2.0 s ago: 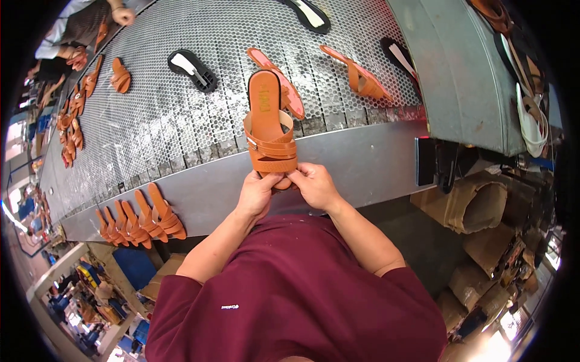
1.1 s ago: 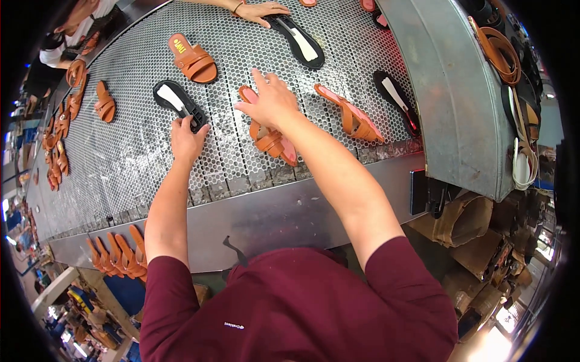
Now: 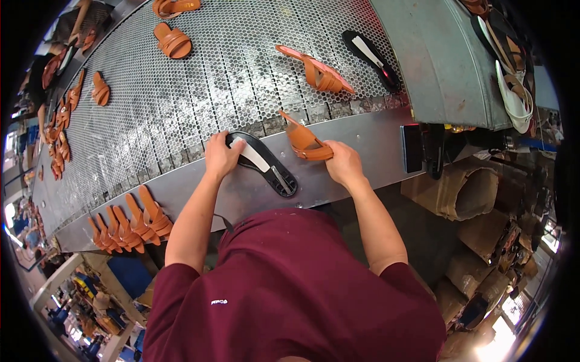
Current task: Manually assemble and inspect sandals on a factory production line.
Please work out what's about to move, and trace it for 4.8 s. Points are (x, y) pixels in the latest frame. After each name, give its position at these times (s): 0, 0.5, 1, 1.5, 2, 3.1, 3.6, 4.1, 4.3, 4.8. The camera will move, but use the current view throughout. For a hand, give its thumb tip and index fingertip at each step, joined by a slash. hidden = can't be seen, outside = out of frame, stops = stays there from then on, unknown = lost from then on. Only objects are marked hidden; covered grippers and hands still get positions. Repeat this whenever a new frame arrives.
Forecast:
black sole with white strip: (262, 164) (262, 150) (273, 146) (281, 146) (289, 145) (304, 151) (319, 150) (329, 152) (338, 151) (357, 146)
tan strapped sandal upper: (306, 140) (296, 154) (282, 157) (286, 158) (290, 158) (301, 160) (303, 165) (312, 157) (320, 155) (335, 151)
left hand: (240, 144)/(224, 132) (239, 122)/(244, 123) (267, 134)/(263, 115) (273, 131)/(271, 118) (280, 131)/(279, 121) (278, 138)/(277, 140) (285, 142)/(282, 145) (341, 173)/(350, 149) (342, 171)/(351, 147) (350, 166)/(359, 140)
right hand: (330, 155)/(328, 144) (306, 168)/(302, 166) (294, 170)/(289, 172) (298, 171)/(294, 173) (302, 171)/(298, 173) (315, 169)/(309, 171) (330, 171)/(332, 167) (348, 166)/(349, 157) (355, 171)/(358, 150) (362, 170)/(362, 140)

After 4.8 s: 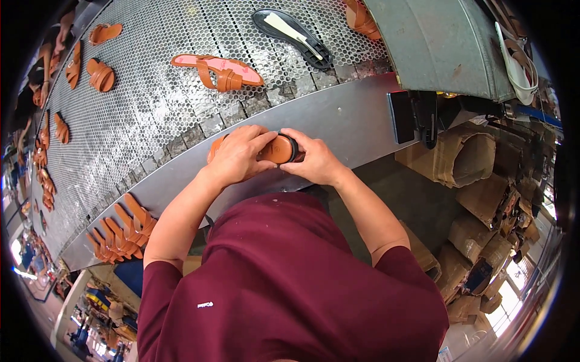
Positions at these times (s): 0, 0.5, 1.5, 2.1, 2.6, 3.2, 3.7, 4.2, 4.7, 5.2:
black sole with white strip: (259, 149) (263, 147) (287, 137) (299, 125) (302, 127) (307, 115) (225, 15) (214, 1) stops
tan strapped sandal upper: (253, 150) (258, 148) (285, 140) (297, 127) (300, 129) (305, 117) (225, 15) outside stops
tan strapped sandal upper: (217, 72) (217, 72) (217, 72) (217, 72) (217, 72) (217, 72) (217, 72) (218, 78) (302, 126) (348, 99)
black sole with white strip: (294, 37) (294, 37) (294, 37) (294, 37) (294, 37) (294, 37) (294, 37) (285, 42) (310, 98) (309, 125)
left hand: (268, 166)/(274, 134) (274, 165)/(281, 133) (296, 106)/(293, 104) (275, 127)/(281, 125) (293, 134)/(298, 131) (302, 150)/(302, 135) (236, 39)/(233, 36) (238, 95)/(240, 81) (267, 104)/(270, 96) (276, 105)/(262, 103)
right hand: (285, 168)/(283, 131) (287, 163)/(287, 130) (312, 106)/(306, 101) (305, 124)/(302, 129) (306, 137)/(295, 131) (309, 122)/(299, 116) (315, 93)/(317, 79) (298, 78)/(305, 51) (329, 149)/(314, 126) (355, 118)/(348, 112)

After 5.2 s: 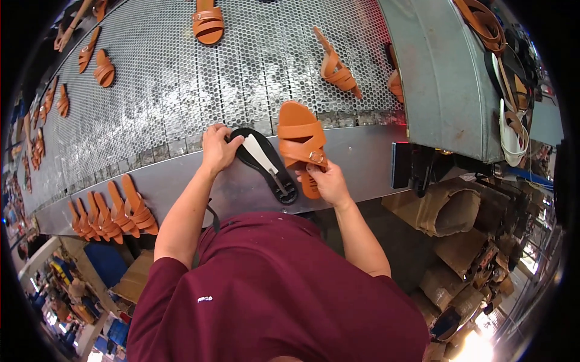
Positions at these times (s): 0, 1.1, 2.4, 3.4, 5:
tan strapped sandal upper: (302, 147) (283, 158) (294, 158) (301, 164) (337, 159)
black sole with white strip: (264, 164) (277, 150) (293, 152) (310, 152) (349, 159)
left hand: (241, 138)/(230, 133) (270, 131)/(268, 116) (266, 144)/(265, 146) (268, 143)/(268, 144) (336, 176)/(347, 151)
right hand: (309, 166)/(304, 158) (290, 175)/(285, 173) (302, 172)/(296, 169) (323, 173)/(324, 171) (350, 174)/(351, 152)

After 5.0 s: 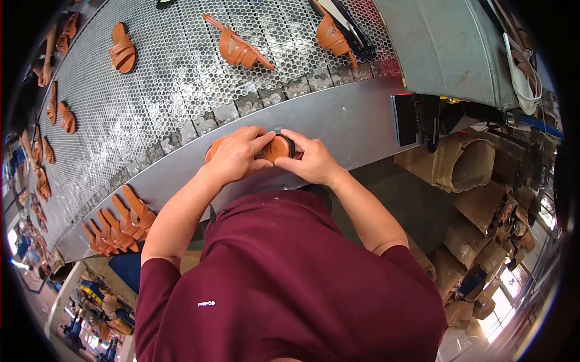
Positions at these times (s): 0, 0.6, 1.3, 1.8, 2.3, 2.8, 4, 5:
tan strapped sandal upper: (249, 150) (261, 159) (280, 133) (292, 131) (295, 129) (300, 116) outside outside
black sole with white strip: (256, 149) (264, 156) (282, 131) (294, 128) (297, 127) (301, 113) outside outside
tan strapped sandal upper: (237, 46) (237, 46) (237, 46) (237, 46) (237, 46) (237, 46) (177, 83) (145, 215)
black sole with white strip: (346, 25) (346, 25) (346, 25) (346, 25) (346, 25) (346, 25) (360, 17) (286, 132)
left hand: (266, 164)/(272, 134) (289, 131)/(285, 127) (286, 82)/(284, 79) (283, 137)/(285, 137) (281, 133)/(286, 137) (295, 148)/(298, 138) (146, 105)/(145, 102) (157, 238)/(158, 232)
right hand: (282, 159)/(282, 132) (300, 137)/(296, 126) (283, 135)/(277, 131) (296, 128)/(285, 122) (303, 138)/(291, 130) (310, 124)/(298, 116) (375, 48)/(385, 35) (323, 152)/(323, 125)

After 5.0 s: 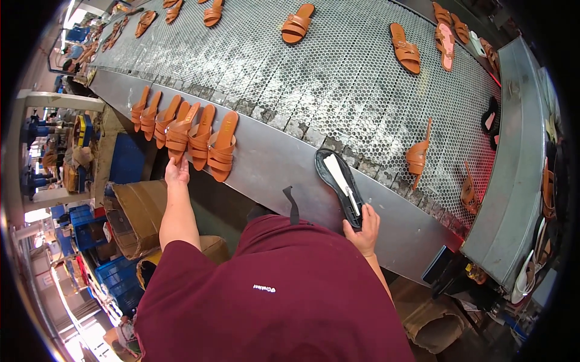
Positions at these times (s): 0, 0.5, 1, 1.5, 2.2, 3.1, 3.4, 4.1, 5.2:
black sole with white strip: (341, 187) (337, 186) (345, 192) (355, 182) (382, 190) (392, 194) (394, 196) (400, 201) (395, 213)
tan strapped sandal upper: (419, 156) (419, 156) (425, 165) (426, 219) (412, 211) (391, 201) (391, 203) (398, 206) (393, 223)
left hand: (171, 156)/(176, 153) (193, 145)/(187, 143) (332, 170)/(325, 149) (338, 146)/(341, 143) (371, 150)/(377, 146) (394, 176)/(394, 165) (395, 178)/(396, 167) (401, 182)/(402, 173) (391, 199)/(387, 194)
right hand: (347, 222)/(364, 206) (398, 200)/(428, 194) (432, 187)/(436, 183) (407, 209)/(420, 199) (405, 229)/(406, 220) (382, 214)/(379, 212) (382, 216)/(380, 213) (389, 219)/(387, 213) (388, 231)/(386, 229)

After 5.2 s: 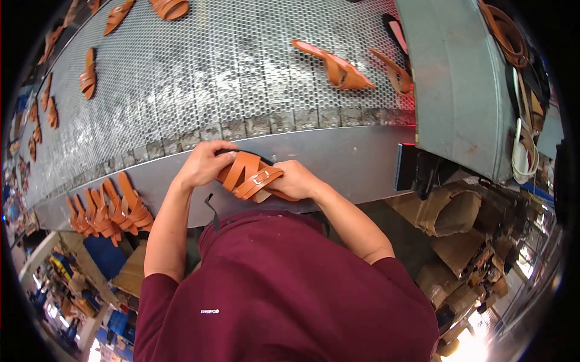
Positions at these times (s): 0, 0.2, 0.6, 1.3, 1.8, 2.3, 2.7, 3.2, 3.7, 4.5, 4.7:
black sole with white strip: (251, 164) (256, 166) (271, 159) (286, 168) (294, 165) (305, 168) (306, 169) (317, 174) (326, 166) (338, 154) (343, 151)
tan strapped sandal upper: (253, 177) (256, 179) (267, 167) (277, 167) (286, 164) (299, 168) (301, 169) (314, 176) (322, 169) (337, 157) (341, 154)
left hand: (234, 154)/(234, 150) (235, 157)/(235, 154) (230, 155)/(226, 148) (301, 183)/(312, 159) (302, 183)/(314, 155) (309, 184)/(319, 155) (308, 191)/(319, 162) (326, 183)/(327, 149) (345, 151)/(338, 136) (338, 123)/(332, 116) (322, 151)/(325, 148)
right hand: (264, 184)/(269, 179) (265, 185)/(271, 180) (297, 173)/(304, 167) (315, 186)/(320, 156) (316, 187)/(321, 153) (327, 187)/(329, 155) (327, 191)/(329, 156) (339, 166)/(345, 145) (354, 142)/(348, 135) (341, 155)/(341, 163) (347, 151)/(344, 158)

